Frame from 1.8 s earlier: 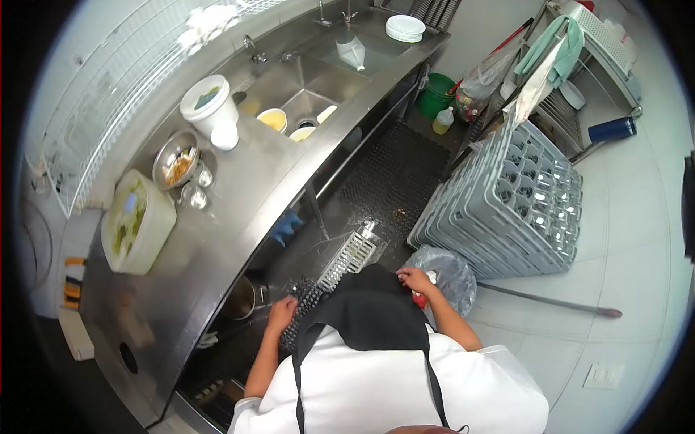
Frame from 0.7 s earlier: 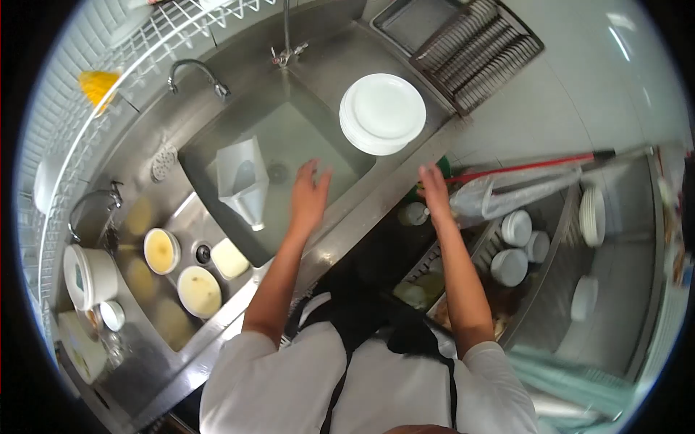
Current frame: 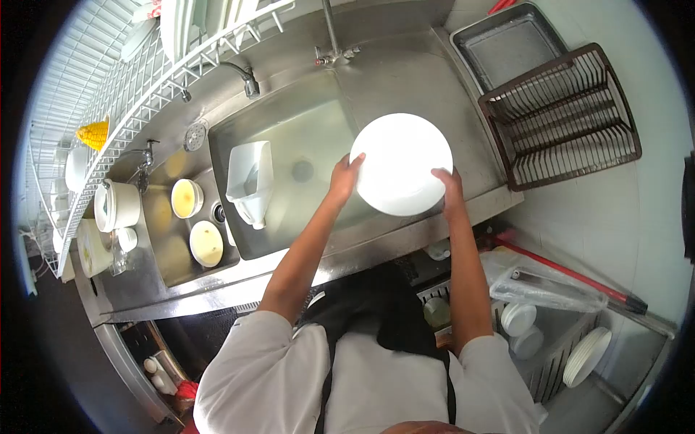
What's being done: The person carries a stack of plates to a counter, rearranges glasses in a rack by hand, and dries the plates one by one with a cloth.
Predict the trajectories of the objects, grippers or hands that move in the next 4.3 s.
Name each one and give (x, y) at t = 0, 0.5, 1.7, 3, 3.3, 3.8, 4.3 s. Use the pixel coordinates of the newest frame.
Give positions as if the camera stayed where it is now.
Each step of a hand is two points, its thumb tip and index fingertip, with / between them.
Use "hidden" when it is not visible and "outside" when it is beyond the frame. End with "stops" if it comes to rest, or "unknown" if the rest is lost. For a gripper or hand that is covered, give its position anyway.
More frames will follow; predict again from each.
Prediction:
stack of white plates: (401, 164) (343, 149) (111, 309) (106, 312) (111, 296) (123, 343) (122, 344)
left hand: (361, 152)/(358, 156) (244, 149)/(274, 118) (93, 342)/(83, 318) (103, 394)/(87, 354) (108, 399)/(89, 357) (121, 406)/(100, 365) (122, 405)/(103, 396)
right hand: (434, 170)/(432, 163) (384, 208)/(432, 141) (181, 335)/(151, 295) (176, 293)/(152, 253) (200, 261)/(183, 227) (183, 346)/(142, 298) (179, 335)/(150, 282)

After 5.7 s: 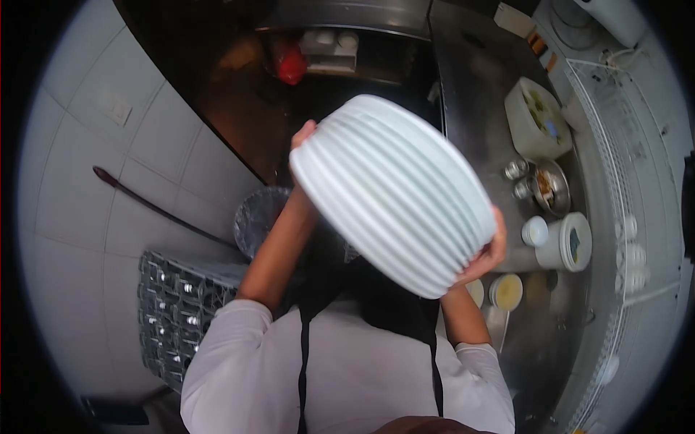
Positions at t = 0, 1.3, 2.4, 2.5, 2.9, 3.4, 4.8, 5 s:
stack of white plates: (393, 195) outside hidden hidden hidden hidden (329, 6) (329, 6)
clear drinking glass: hidden hidden hidden hidden hidden (141, 318) (148, 331) (147, 323)
left hand: (305, 124)/(344, 123) (344, 17)/(344, 28) (330, 105)/(331, 115) (340, 114)/(339, 125) (352, 174)/(351, 185) (189, 310)/(177, 321) (161, 334)/(154, 339) (159, 329)/(153, 336)
right hand: (447, 233)/(490, 211) (375, 14)/(374, 17) (318, 6)/(315, 3) (303, 28)/(298, 29) (279, 169)/(277, 174) (175, 286)/(172, 275) (158, 287)/(159, 275) (162, 292)/(161, 278)

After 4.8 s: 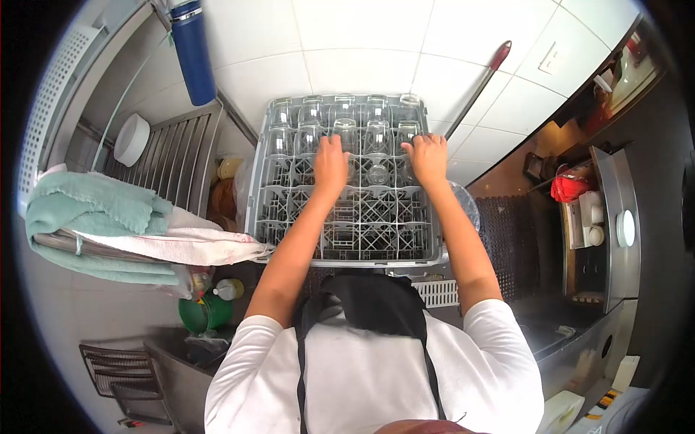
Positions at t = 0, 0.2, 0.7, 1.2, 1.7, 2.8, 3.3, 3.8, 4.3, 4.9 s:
green cloth: (96, 217) (96, 217) (96, 217) (96, 217) (96, 217) (48, 198) (253, 229) (330, 308) (283, 256) (295, 282)
left hand: (346, 152)/(338, 144) (348, 146)/(337, 139) (380, 148)/(370, 146) (283, 150)/(273, 153) (279, 168)/(271, 172) unknown
right hand: (404, 147)/(419, 147) (403, 154)/(418, 152) (397, 145)/(411, 144) (302, 151)/(318, 147) (292, 144)/(306, 143) (110, 168)/(120, 146) (250, 277)/(248, 242) (353, 373)/(346, 357) (252, 341)/(272, 339) (256, 356)/(267, 351)

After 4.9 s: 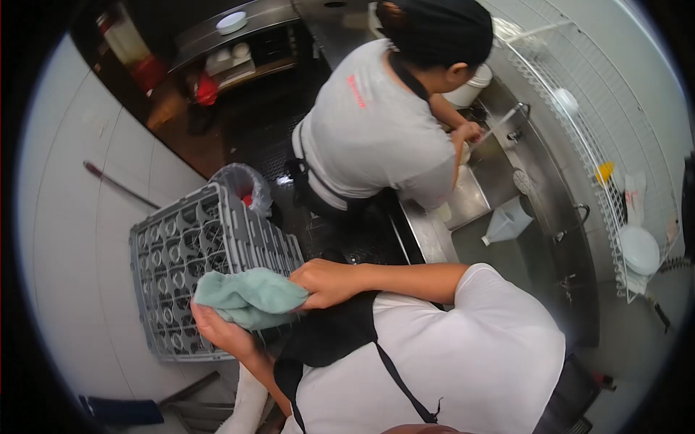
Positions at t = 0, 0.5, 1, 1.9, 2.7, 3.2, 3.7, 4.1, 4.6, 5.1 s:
green cloth: (250, 297) (283, 285) (286, 296) (296, 296) (299, 305) (286, 302) (276, 306) (279, 307) (292, 303) (281, 288)
left hand: (198, 305)/(205, 290) (276, 308)/(266, 294) (263, 354)/(254, 339) (275, 333)/(275, 324) (288, 325)/(292, 311) (268, 328)/(260, 305) (269, 323)/(257, 302) (278, 324)/(265, 304) (292, 317)/(275, 297) (282, 290)/(264, 273)
right hand: (295, 311)/(292, 303) (290, 303)/(284, 299) (294, 316)/(293, 311) (294, 309)/(289, 304) (280, 320)/(276, 314) (287, 268)/(290, 271) (289, 289)/(295, 295) (298, 296)/(297, 292) (312, 294)/(317, 289) (288, 254)/(292, 277)

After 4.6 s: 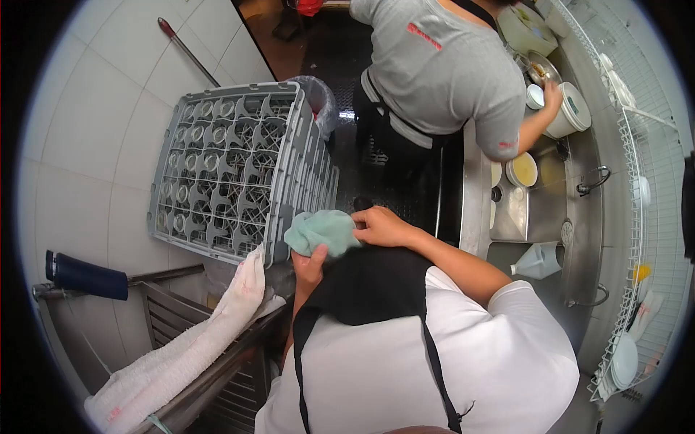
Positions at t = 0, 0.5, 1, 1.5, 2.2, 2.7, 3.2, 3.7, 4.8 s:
green cloth: (321, 232) (322, 204) (377, 114) (394, 57) outside outside outside outside outside
left hand: (322, 248)/(313, 219) (327, 216)/(314, 190) (356, 118)/(351, 112) (367, 52)/(363, 47) outside outside outside outside outside
right hand: (350, 233)/(355, 230) (346, 183)/(336, 207) (414, 111)/(413, 115) (425, 60)/(421, 47) outside outside outside outside outside

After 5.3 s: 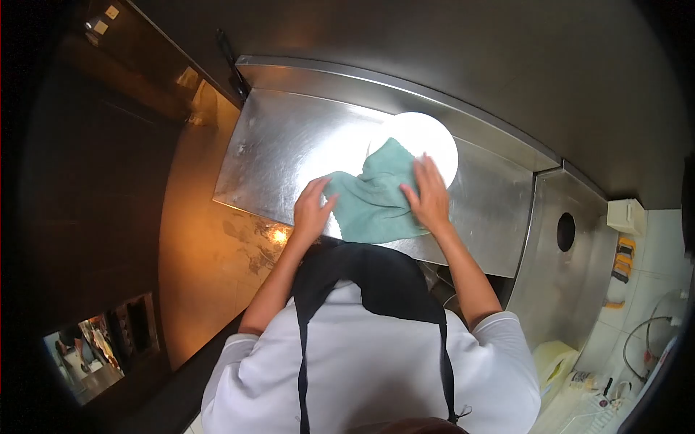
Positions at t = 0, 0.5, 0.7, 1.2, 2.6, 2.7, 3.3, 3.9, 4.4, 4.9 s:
green cloth: (378, 197) (427, 140) (450, 114) (405, 152) (421, 179) (430, 175) (445, 171) (426, 160) (453, 251) (293, 140)
white plate: (416, 146) (416, 146) (416, 146) hidden (415, 141) (413, 145) (425, 150) (398, 204) (369, 192) (353, 208)
left hand: (336, 193)/(331, 178) (377, 115)/(383, 103) (376, 102)/(386, 89) (314, 207)/(314, 198) (388, 117)/(383, 122) (389, 116)/(382, 123) (400, 125)/(389, 121) (372, 157)/(354, 131) (333, 156)/(337, 145) (330, 163)/(307, 137)
right hand: (404, 191)/(409, 172) (492, 138)/(498, 128) (490, 177)/(494, 161) (388, 151)/(398, 126) (419, 192)/(427, 168) (428, 182)/(439, 159) (447, 187)/(446, 171) (425, 169)/(405, 154) (394, 182)/(383, 165) (338, 163)/(331, 139)

